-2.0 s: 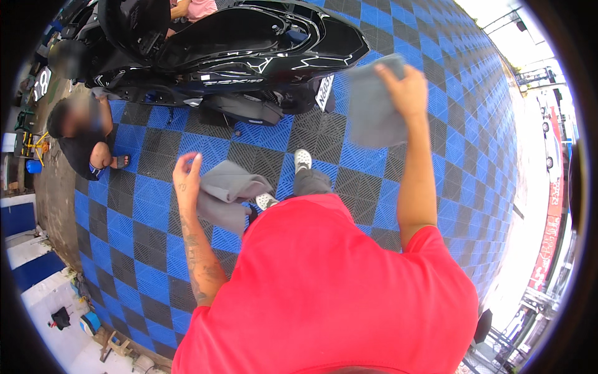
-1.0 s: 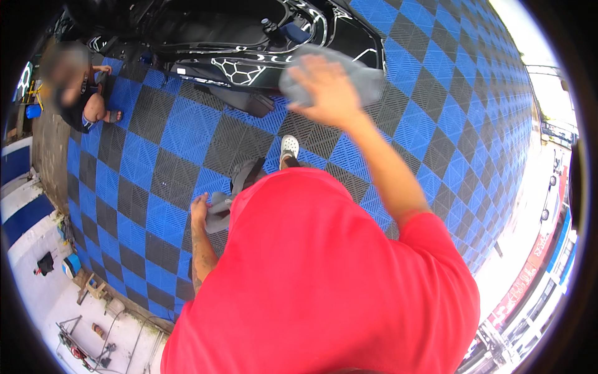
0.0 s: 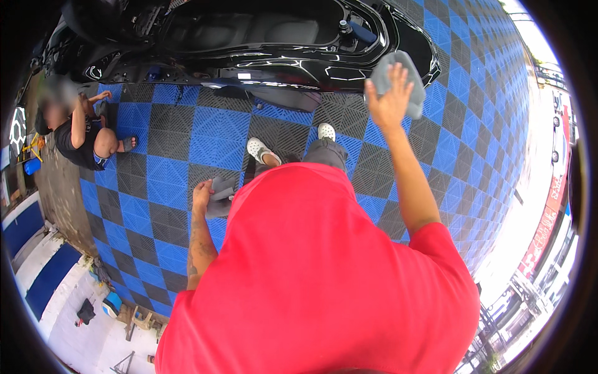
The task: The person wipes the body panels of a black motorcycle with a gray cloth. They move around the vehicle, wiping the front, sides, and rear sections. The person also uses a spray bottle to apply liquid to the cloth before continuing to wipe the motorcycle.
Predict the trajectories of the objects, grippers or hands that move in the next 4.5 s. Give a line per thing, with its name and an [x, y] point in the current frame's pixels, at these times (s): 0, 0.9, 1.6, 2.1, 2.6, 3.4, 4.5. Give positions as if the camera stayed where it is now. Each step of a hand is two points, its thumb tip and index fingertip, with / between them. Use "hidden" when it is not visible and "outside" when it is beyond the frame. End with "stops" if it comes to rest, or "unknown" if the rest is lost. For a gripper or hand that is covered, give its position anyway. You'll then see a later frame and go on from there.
light gray microfiber cloth: [398, 84] [332, 71] [174, 133] [234, 122] [274, 55] [210, 51] [204, 54]
darker gray microfiber cloth: [221, 197] [217, 209] [187, 188] [235, 188] [237, 173] [205, 191] [221, 198]
left hand: [210, 179]/[212, 182] [206, 192]/[209, 196] [148, 161]/[159, 147] [221, 148]/[225, 132] [200, 167]/[208, 156] [183, 177]/[192, 171] [206, 195]/[212, 190]
right hand: [358, 85]/[383, 64] [288, 81]/[307, 55] [179, 96]/[167, 109] [243, 75]/[237, 89] [275, 66]/[277, 53] [205, 77]/[201, 67] [215, 72]/[203, 69]

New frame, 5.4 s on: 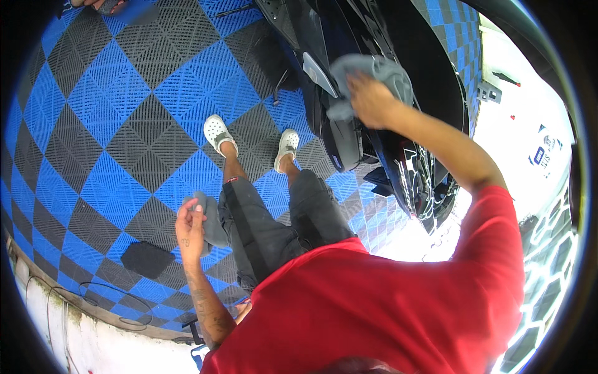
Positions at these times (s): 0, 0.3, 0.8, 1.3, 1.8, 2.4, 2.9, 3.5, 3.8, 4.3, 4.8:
light gray microfiber cloth: [371, 84] [367, 51] [366, 99] [397, 188] [423, 229] [399, 167] [390, 194] [385, 205] [361, 236] [402, 207] [404, 214]
darker gray microfiber cloth: [211, 223] [212, 226] [236, 246] [246, 256] [231, 262] [178, 224] [100, 171] [130, 144] [150, 129] [193, 102] [226, 136]
left hand: [198, 207]/[197, 201] [200, 211]/[198, 204] [227, 233]/[216, 226] [234, 253]/[233, 251] [221, 252]/[219, 248] [175, 212]/[172, 210] [106, 134]/[102, 131] [137, 105]/[131, 107] [146, 85]/[138, 87] [215, 88]/[202, 83] [250, 129]/[233, 117]
right hand: [362, 111]/[361, 95] [352, 86]/[353, 65] [363, 139]/[362, 124] [389, 219]/[393, 209] [446, 227]/[434, 215] [374, 170]/[391, 154] [370, 190]/[384, 183] [376, 201]/[386, 199] [373, 233]/[370, 229] [396, 200]/[404, 205] [401, 209]/[409, 211]

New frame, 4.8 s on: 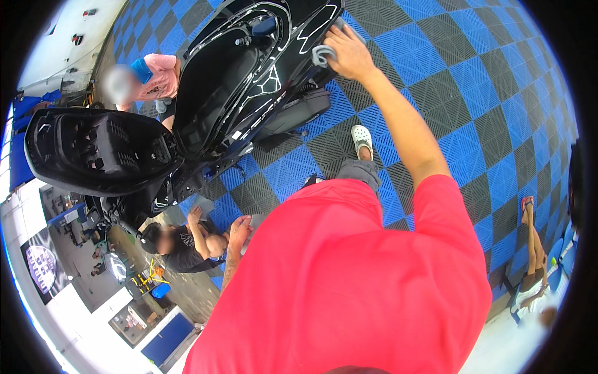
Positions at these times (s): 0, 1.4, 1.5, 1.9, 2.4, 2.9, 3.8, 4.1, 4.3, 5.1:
light gray microfiber cloth: [335, 45] [331, 46] [331, 43] [372, 17] [344, 20] [301, 93] [296, 171] [322, 155] [301, 160] [466, 249]
darker gray microfiber cloth: [254, 224] [265, 196] [265, 195] [271, 201] [269, 194] [253, 194] [271, 197] [250, 191] [256, 188] [373, 248]
left hand: [249, 217]/[251, 217] [260, 187]/[258, 189] [259, 186]/[258, 189] [267, 202]/[266, 202] [265, 187]/[263, 187] [252, 185]/[254, 185] [272, 162]/[278, 156] [286, 179]/[289, 160] [305, 180]/[301, 159] [398, 219]/[395, 198]
right hand: [326, 57]/[325, 43] [308, 59]/[317, 39] [306, 60]/[314, 37] [379, 7]/[386, 4] [325, 42]/[326, 22] [282, 123]/[279, 101] [311, 164]/[310, 148] [309, 176]/[323, 160] [295, 205]/[306, 188] [491, 272]/[507, 253]

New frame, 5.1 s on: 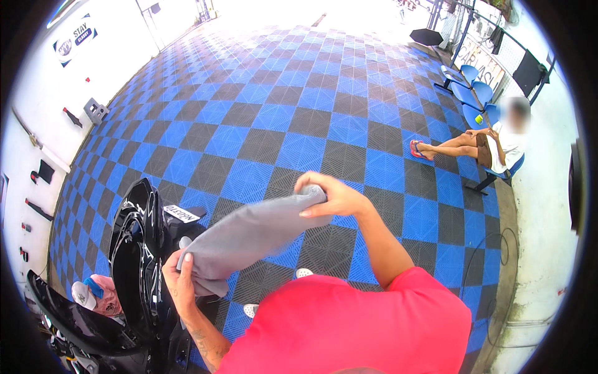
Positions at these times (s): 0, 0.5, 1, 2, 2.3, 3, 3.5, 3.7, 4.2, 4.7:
light gray microfiber cloth: [252, 232] [260, 235] [212, 306] outside [205, 368] [206, 236] [179, 263] [172, 272] [173, 312] [160, 270]
darker gray microfiber cloth: [209, 283] [218, 303] [191, 358] outside [192, 348] [219, 364] outside outside outside outside
left hand: [188, 253]/[190, 250] [181, 273]/[187, 269] [150, 339]/[157, 339] outside [173, 349]/[162, 339] [202, 356]/[201, 357] outside outside outside outside
right hand: [302, 216]/[298, 195] [324, 197]/[313, 184] [258, 264]/[256, 263] outside [180, 352]/[178, 344] [199, 219]/[200, 218] [177, 276]/[172, 266] [174, 287]/[169, 278] [171, 317]/[171, 311] [166, 284]/[160, 277]

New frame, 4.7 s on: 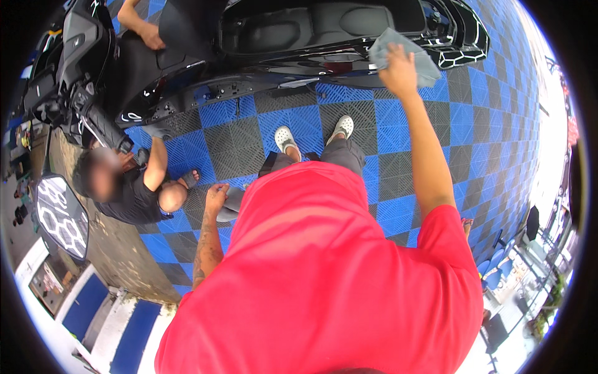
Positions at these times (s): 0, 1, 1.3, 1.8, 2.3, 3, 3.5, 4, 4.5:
light gray microfiber cloth: [402, 58] [366, 61] [429, 67] [432, 64] [450, 65] [458, 56] [468, 33] [402, 71] [393, 134]
darker gray microfiber cloth: [231, 203] [235, 210] [229, 198] [224, 186] [261, 167] [286, 181] [297, 188] [309, 165] [361, 142]
left hand: [227, 184]/[226, 186] [225, 194]/[226, 197] [221, 182]/[222, 185] [217, 168]/[218, 170] [255, 148]/[253, 152] [281, 163]/[278, 169] [292, 172]/[289, 176] [308, 137]/[301, 137] [382, 126]/[375, 111]
right hand: [382, 67]/[385, 55] [347, 74]/[342, 57] [417, 52]/[430, 43] [427, 62]/[438, 49] [440, 52]/[455, 46] [436, 56]/[446, 42] [455, 14]/[465, 11] [383, 84]/[385, 65] [406, 111]/[390, 108]

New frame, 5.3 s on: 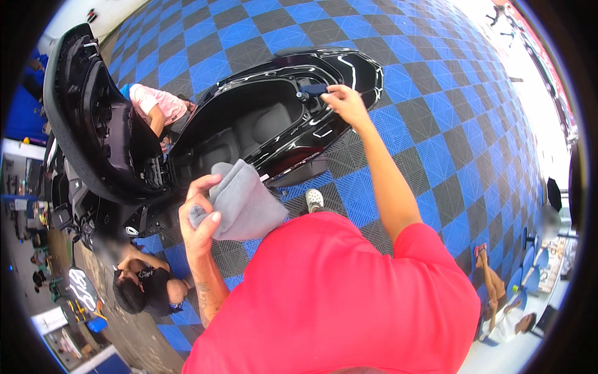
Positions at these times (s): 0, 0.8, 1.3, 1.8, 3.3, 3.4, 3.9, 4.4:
light gray microfiber cloth: [245, 204] [289, 195] [279, 237] [281, 283] [268, 341] [257, 349] [222, 365] [192, 352]
darker gray microfiber cloth: [213, 201] [281, 214] [279, 255] [285, 299] [272, 350] [260, 357] [227, 373] [197, 361]
small black bottle: [303, 95] [282, 169] [257, 231] [261, 285] [247, 345] [234, 352] [203, 362] [173, 352]
dark blue applicator pad: [316, 90] [316, 90] [312, 91] [281, 191] [244, 338] [230, 347] [197, 353] [180, 310]
left hand: [220, 213]/[213, 215] [294, 180]/[282, 166] [275, 229]/[260, 221] [276, 277]/[265, 272] [258, 334]/[246, 327] [245, 343]/[233, 336] [213, 358]/[205, 349] [183, 344]/[177, 339]
right hand: [324, 97]/[327, 89] [294, 177]/[275, 158] [321, 92]/[316, 86] [288, 187]/[279, 180] [260, 332]/[238, 322] [245, 343]/[230, 336] [205, 346]/[202, 344] [184, 303]/[188, 303]

